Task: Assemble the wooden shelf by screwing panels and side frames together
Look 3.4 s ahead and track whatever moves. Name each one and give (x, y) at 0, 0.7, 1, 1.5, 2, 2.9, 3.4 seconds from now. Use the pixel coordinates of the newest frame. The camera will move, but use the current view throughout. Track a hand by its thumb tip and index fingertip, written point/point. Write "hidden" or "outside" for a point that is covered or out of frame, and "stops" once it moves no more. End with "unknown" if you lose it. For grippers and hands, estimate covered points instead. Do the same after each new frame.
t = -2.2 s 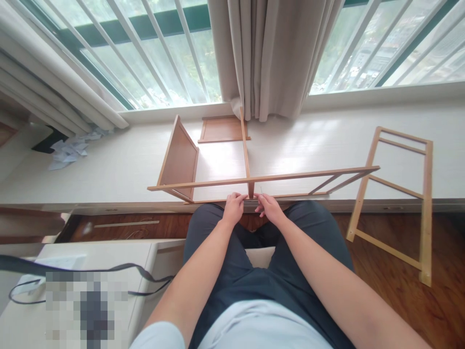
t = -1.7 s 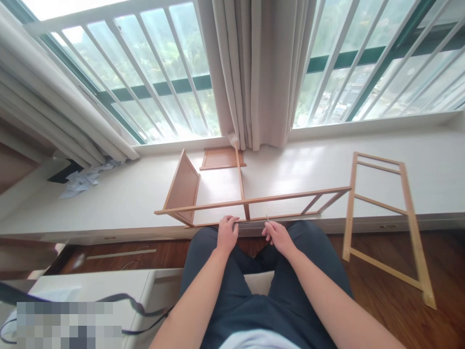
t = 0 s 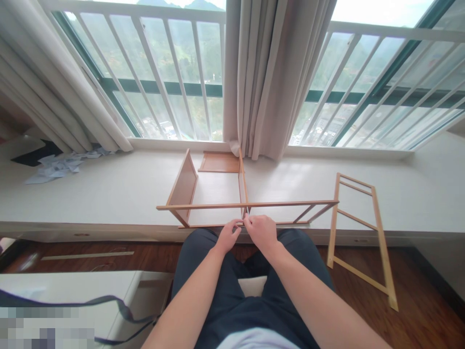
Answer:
small metal hex key: (247, 211) (248, 211) (246, 212) (247, 211) (248, 210) (247, 211) (254, 227)
right hand: (246, 215)/(250, 227) (246, 212)/(249, 228) (245, 212)/(248, 230) (247, 213)/(250, 226) (249, 214)/(252, 222) (247, 212)/(249, 228) (254, 229)/(257, 243)

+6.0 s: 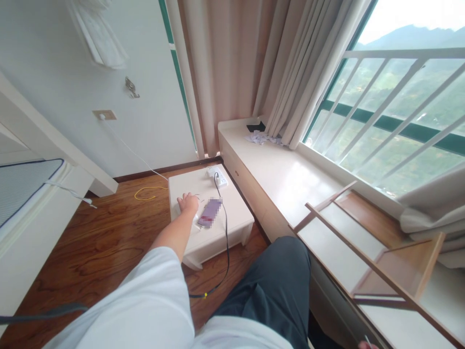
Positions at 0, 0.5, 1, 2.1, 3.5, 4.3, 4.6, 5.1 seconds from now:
small metal hex key: hidden (363, 335) (371, 331) hidden hidden hidden hidden hidden
small metal screw: hidden (206, 175) (331, 256) (355, 296) (352, 292) stops
left hand: (195, 201)/(196, 202) (211, 174)/(212, 174) (340, 260)/(334, 260) (363, 297)/(357, 296) (361, 294)/(356, 294) (351, 290)/(354, 282) (351, 290)/(354, 282) (351, 293)/(354, 283)

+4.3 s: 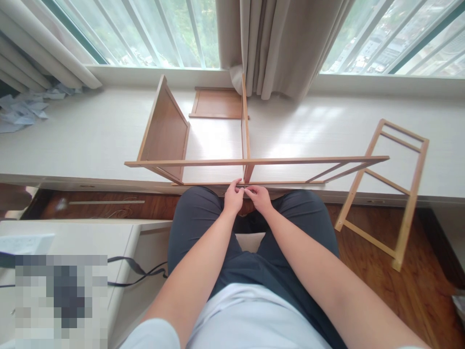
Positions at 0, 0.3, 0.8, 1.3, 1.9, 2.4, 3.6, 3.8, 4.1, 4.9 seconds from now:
left hand: (242, 189)/(242, 179) (243, 189)/(241, 180) (244, 191)/(242, 180) (244, 192)/(241, 180) (232, 190)/(226, 185) (253, 194)/(254, 198) (248, 190)/(249, 192) stops
right hand: (246, 189)/(245, 191) (246, 188)/(245, 190) (245, 187)/(245, 191) (245, 187)/(246, 195) (245, 188)/(245, 193) (253, 198)/(253, 196) (248, 198)/(249, 200) stops

